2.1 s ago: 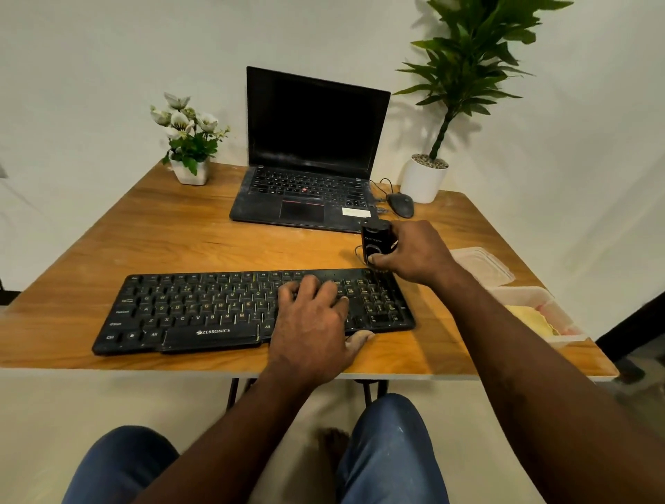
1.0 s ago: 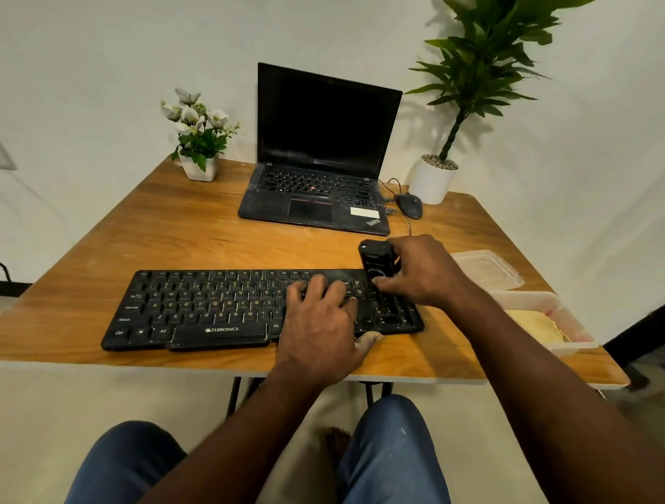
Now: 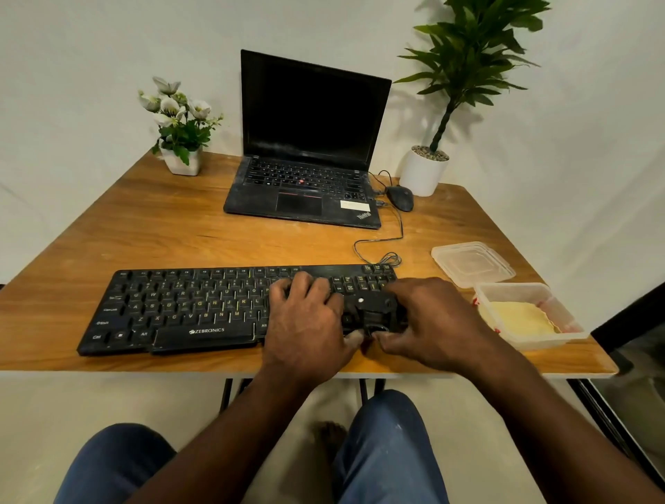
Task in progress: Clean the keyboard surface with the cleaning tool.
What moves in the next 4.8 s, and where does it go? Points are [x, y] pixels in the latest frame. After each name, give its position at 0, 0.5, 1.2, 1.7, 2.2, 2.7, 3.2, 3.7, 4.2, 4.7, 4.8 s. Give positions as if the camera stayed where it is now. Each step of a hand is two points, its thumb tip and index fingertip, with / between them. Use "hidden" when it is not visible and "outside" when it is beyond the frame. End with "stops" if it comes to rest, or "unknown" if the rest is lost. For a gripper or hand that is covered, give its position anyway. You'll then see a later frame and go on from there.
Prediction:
black cleaning brush tool: [373, 312] [413, 298] [426, 276] [431, 297] [394, 325] [389, 296] [383, 288] [423, 291] [392, 309] [426, 296] [406, 286]
right hand: [372, 337]/[372, 306] [396, 317]/[408, 291] [410, 284]/[426, 271] [414, 309]/[433, 293] [378, 334]/[395, 316] [376, 306]/[393, 286] [377, 307]/[377, 275] [422, 311]/[413, 283] [389, 328]/[382, 294] [421, 316]/[416, 286] [400, 305]/[397, 274]

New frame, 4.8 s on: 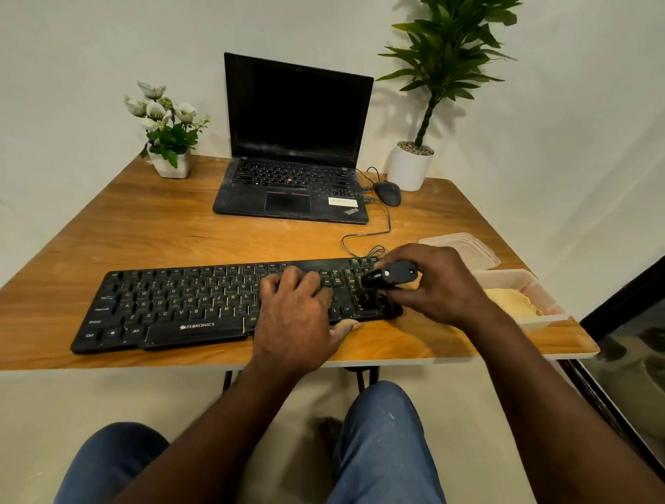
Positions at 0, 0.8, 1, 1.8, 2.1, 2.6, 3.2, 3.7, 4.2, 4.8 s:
black cleaning brush tool: [390, 275] [363, 261] [380, 264] [383, 299] [392, 296] [375, 292] [403, 278] [422, 299] [416, 307] [421, 317]
left hand: [358, 319]/[322, 296] [358, 319]/[322, 298] [358, 318]/[321, 298] [349, 321]/[323, 293] [305, 333]/[289, 286] [247, 335]/[222, 284] [251, 324]/[221, 268] [378, 332]/[362, 277] [402, 332]/[386, 293] [409, 337]/[389, 303]
right hand: [385, 294]/[381, 264] [361, 276]/[355, 246] [378, 281]/[371, 254] [369, 314]/[380, 293] [372, 308]/[388, 288] [353, 303]/[371, 283] [381, 285]/[393, 275] [410, 309]/[432, 282] [396, 318]/[444, 274] [402, 321]/[437, 289]

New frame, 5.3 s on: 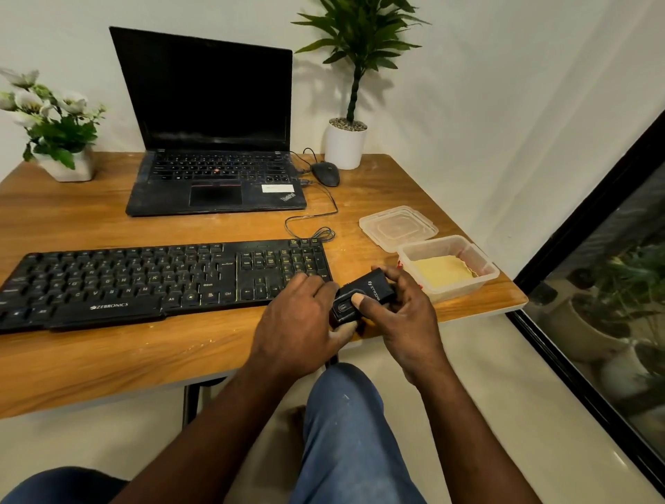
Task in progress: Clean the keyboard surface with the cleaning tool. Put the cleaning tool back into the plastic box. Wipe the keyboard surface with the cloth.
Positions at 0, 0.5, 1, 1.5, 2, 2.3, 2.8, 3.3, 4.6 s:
black cleaning brush tool: [362, 297] [370, 308] [384, 294] stops
yellow cloth: [443, 271] [443, 271] [443, 271] [440, 261] [440, 231] [393, 219] [222, 310] [147, 225] outside
left hand: [356, 320]/[335, 280] [369, 324]/[347, 286] [391, 303]/[374, 267] [426, 252]/[428, 248] [434, 246]/[431, 228] [375, 204]/[373, 201] [189, 289]/[182, 276] [10, 305]/outside [28, 353]/outside
right hand: [356, 296]/[373, 267] [420, 301]/[437, 279] [429, 292]/[440, 270] [448, 261]/[443, 244] [454, 222]/[458, 215] [415, 215]/[418, 195] [225, 293]/[227, 296] [152, 210]/[149, 198] [10, 340]/outside

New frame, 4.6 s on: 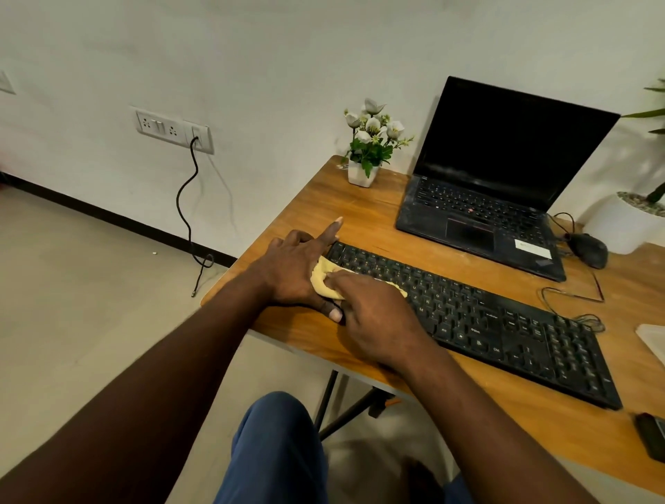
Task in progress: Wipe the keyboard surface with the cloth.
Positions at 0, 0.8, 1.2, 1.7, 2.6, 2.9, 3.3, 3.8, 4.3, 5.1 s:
yellow cloth: [335, 279] [335, 238] [325, 256] [336, 284] [376, 262] [346, 256] [345, 295] [391, 325] [345, 309] [315, 301]
left hand: [342, 317]/[339, 218] [339, 310]/[326, 211] [339, 308]/[329, 209] [339, 312]/[336, 215] [342, 314]/[340, 220] [343, 313]/[340, 221] [335, 309]/[340, 220] [342, 317]/[342, 226] [327, 317]/[341, 226] [342, 244]/[345, 231]
right hand: [337, 302]/[325, 273] [353, 245]/[333, 236] [336, 258]/[317, 255] [355, 289]/[334, 279] [403, 279]/[375, 261] [370, 271]/[350, 248] [367, 321]/[341, 304] [414, 358]/[384, 336] [367, 331]/[338, 319] [326, 316]/[310, 301]

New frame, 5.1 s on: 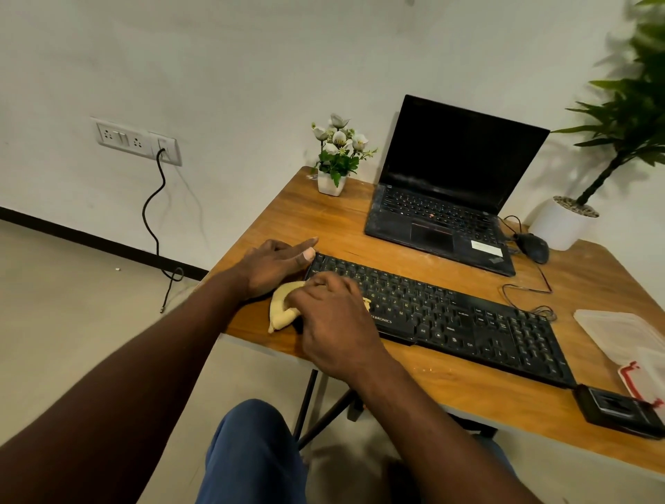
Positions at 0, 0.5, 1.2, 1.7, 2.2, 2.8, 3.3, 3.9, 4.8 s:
yellow cloth: [291, 303] [404, 227] [352, 249] [411, 267] [337, 251] [468, 285] [416, 279] [346, 273] [326, 265]
left hand: [314, 249]/[316, 237] [343, 317]/[328, 233] [344, 326]/[333, 233] [342, 325]/[334, 239] [346, 325]/[330, 231] [347, 326]/[334, 238] [343, 324]/[332, 239] [346, 327]/[330, 233] [337, 318]/[327, 231]
right hand: [301, 317]/[286, 303] [425, 233]/[417, 219] [363, 253]/[353, 244] [423, 268]/[412, 266] [349, 254]/[337, 242] [483, 294]/[473, 277] [428, 290]/[425, 268] [367, 291]/[351, 266] [336, 278]/[329, 255]

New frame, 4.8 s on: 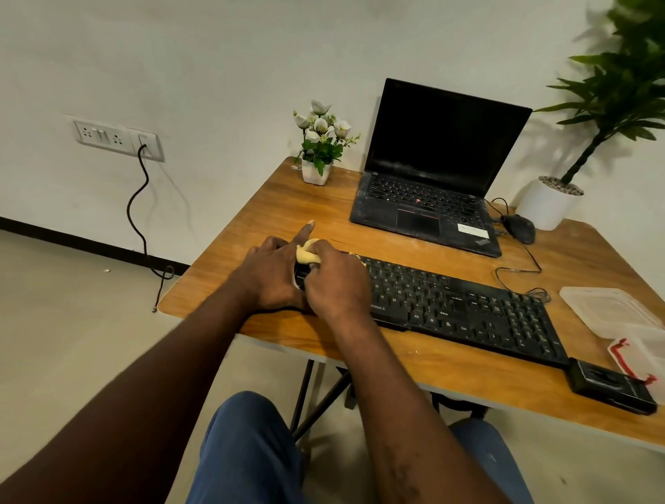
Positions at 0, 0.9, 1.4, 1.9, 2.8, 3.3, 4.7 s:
yellow cloth: [309, 253] [436, 285] [308, 264] [431, 293] [326, 281] [444, 309] [487, 323]
left hand: [322, 305]/[309, 218] [328, 312]/[314, 222] [311, 296]/[312, 218] [330, 312]/[316, 222] [328, 312]/[311, 236] [334, 311]/[313, 236] [434, 343]/[428, 257]
right hand: [319, 264]/[311, 242] [440, 310]/[438, 284] [308, 280]/[299, 259] [448, 321]/[442, 292] [343, 309]/[329, 286] [458, 344]/[452, 312] [492, 356]/[487, 326]

